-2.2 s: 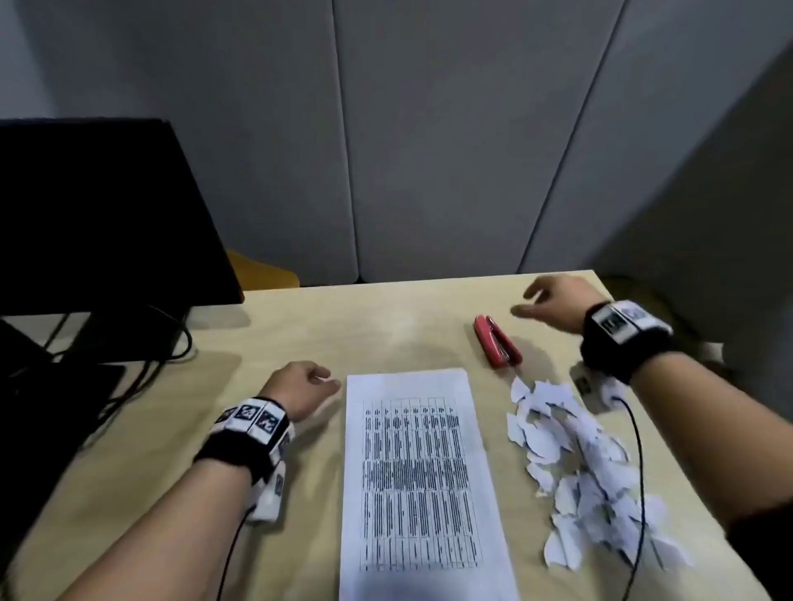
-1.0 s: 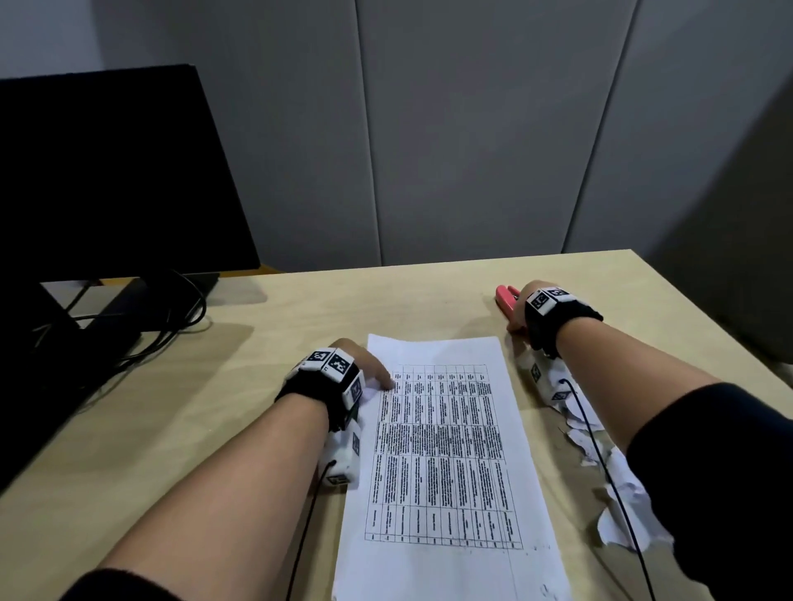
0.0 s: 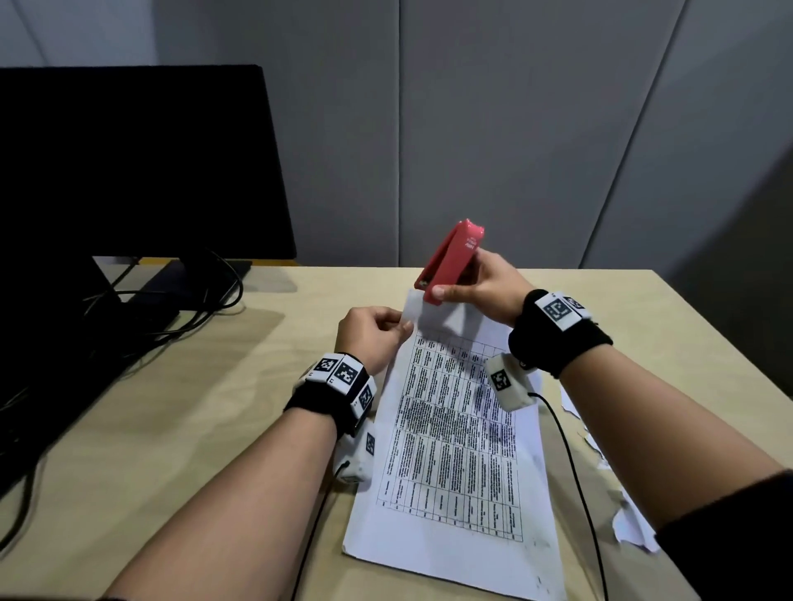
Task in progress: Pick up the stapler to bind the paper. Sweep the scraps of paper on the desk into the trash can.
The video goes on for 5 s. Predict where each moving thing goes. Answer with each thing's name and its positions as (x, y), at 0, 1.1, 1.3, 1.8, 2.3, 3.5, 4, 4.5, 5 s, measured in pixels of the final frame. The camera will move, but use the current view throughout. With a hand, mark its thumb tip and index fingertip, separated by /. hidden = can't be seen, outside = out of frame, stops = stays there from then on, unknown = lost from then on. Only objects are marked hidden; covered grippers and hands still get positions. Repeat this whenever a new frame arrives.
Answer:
red stapler: (451, 260) (440, 263) (452, 243) (520, 324) (537, 336) stops
stack of printed paper: (455, 434) (451, 430) (444, 431) (438, 436) (455, 456) stops
pile of torn paper scraps: (610, 477) (610, 477) (610, 477) (610, 477) (610, 477) (610, 477) (610, 477) (667, 462) (702, 484)
left hand: (411, 322)/(407, 321) (427, 311)/(417, 300) (413, 340)/(404, 342) (388, 357)/(365, 357) (543, 450)/(516, 411) (608, 566)/(562, 484) (645, 586)/(602, 486) outside outside
right hand: (436, 295)/(438, 270) (423, 301)/(425, 280) (429, 271)/(436, 262) (523, 341)/(532, 335) (665, 373)/(658, 382) unknown

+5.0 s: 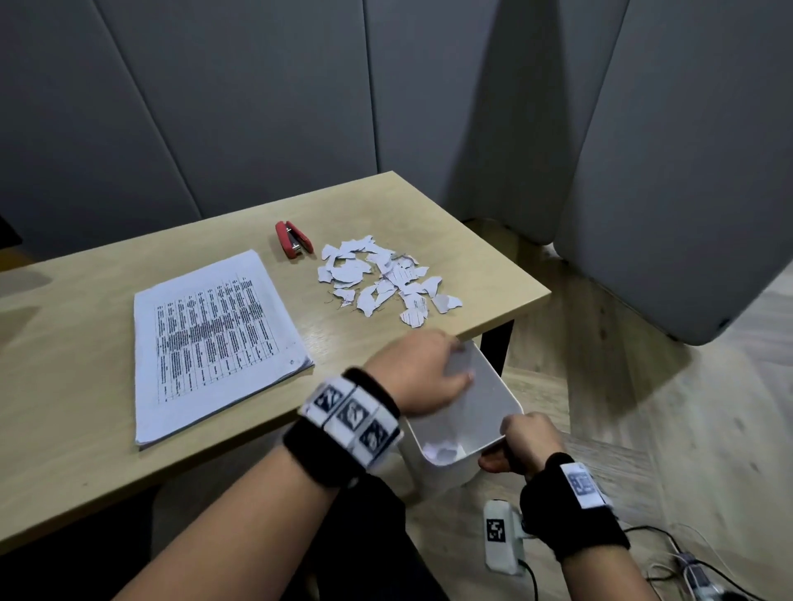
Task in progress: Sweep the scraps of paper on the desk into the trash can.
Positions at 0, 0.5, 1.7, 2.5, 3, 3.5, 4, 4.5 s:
pile of torn paper scraps: (382, 279) (386, 276) (371, 269) (373, 266) (373, 266) (374, 261) (383, 269) (368, 260)
white trash can: (463, 415) (457, 415) (460, 414) (460, 416) (449, 409) (448, 410) (454, 409) (472, 413)
left hand: (475, 370)/(464, 338) (459, 359)/(449, 332) (490, 389)/(488, 362) (454, 365)/(441, 335) (366, 309)/(349, 317) (427, 306)/(414, 277) (428, 332)/(429, 314) (472, 403)/(464, 368)

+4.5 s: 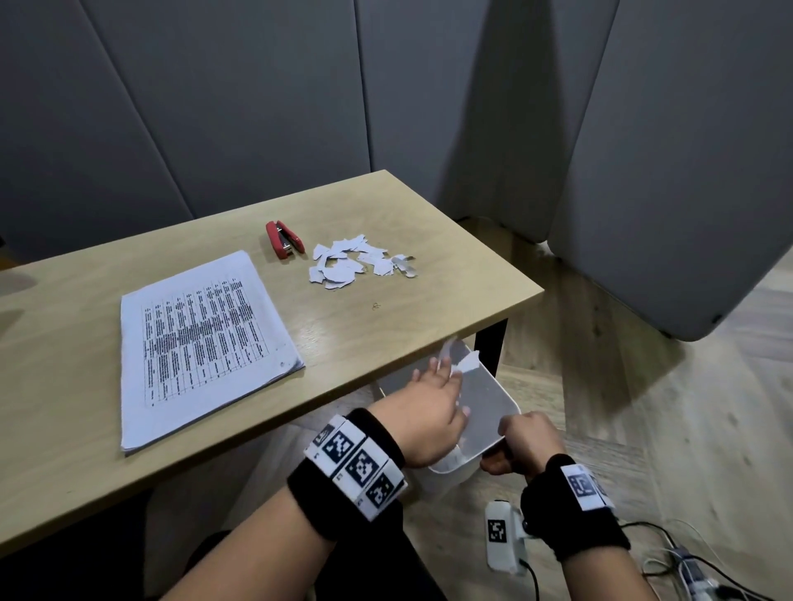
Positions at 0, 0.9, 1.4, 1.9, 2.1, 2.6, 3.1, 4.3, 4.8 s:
pile of torn paper scraps: (357, 261) (358, 264) (351, 240) (349, 256) (347, 256) (345, 255) (344, 252) (347, 251) (353, 249)
white trash can: (465, 415) (450, 406) (449, 409) (451, 410) (449, 411) (464, 421) (449, 413) (468, 421) (454, 409)
left hand: (463, 406)/(456, 370) (471, 415)/(471, 375) (414, 258)/(405, 252) (446, 331)/(427, 329) (407, 308)/(402, 293) (468, 379)/(468, 350) (351, 286)/(339, 297) (467, 397)/(476, 361) (352, 276)/(347, 272)

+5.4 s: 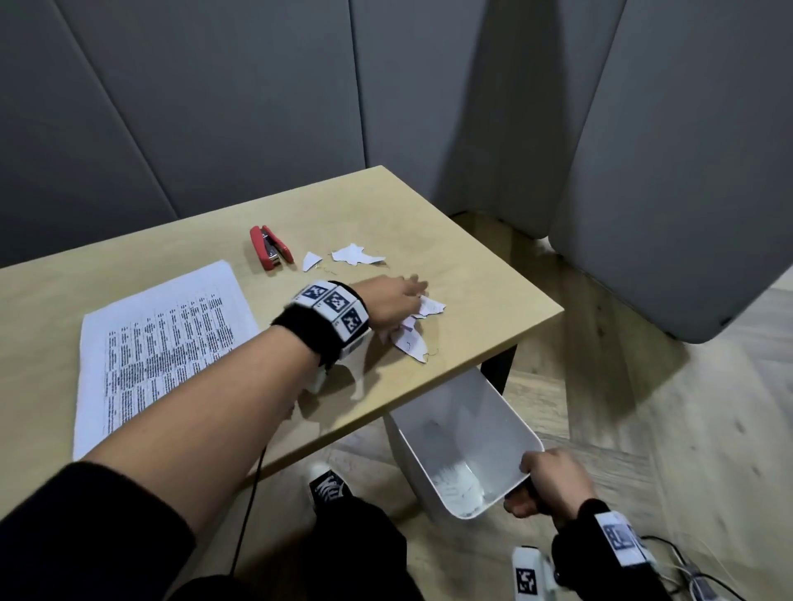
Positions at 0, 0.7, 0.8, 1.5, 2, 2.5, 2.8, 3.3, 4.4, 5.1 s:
pile of torn paper scraps: (403, 312) (429, 355) (434, 358) (351, 262) (351, 262) (361, 251) (363, 248) (378, 260) (432, 308) (456, 342)
white trash can: (461, 444) (458, 448) (455, 448) (464, 447) (477, 451) (471, 443) (483, 440) (481, 444) (468, 439) (470, 442)
left hand: (411, 304)/(421, 285) (362, 350)/(367, 348) (385, 355)/(388, 343) (387, 330)/(387, 317) (472, 412)/(473, 373) (348, 264)/(348, 255) (329, 272)/(332, 272) (392, 309)/(404, 286) (400, 268)/(398, 253) (430, 328)/(439, 305)
right hand: (528, 475)/(521, 488) (529, 481)/(521, 491) (527, 480)/(520, 489) (539, 484)/(529, 488) (537, 481)/(525, 486) (539, 477)/(527, 493) (549, 471)/(537, 486) (548, 479)/(537, 496) (537, 471)/(528, 482) (540, 482)/(531, 491)

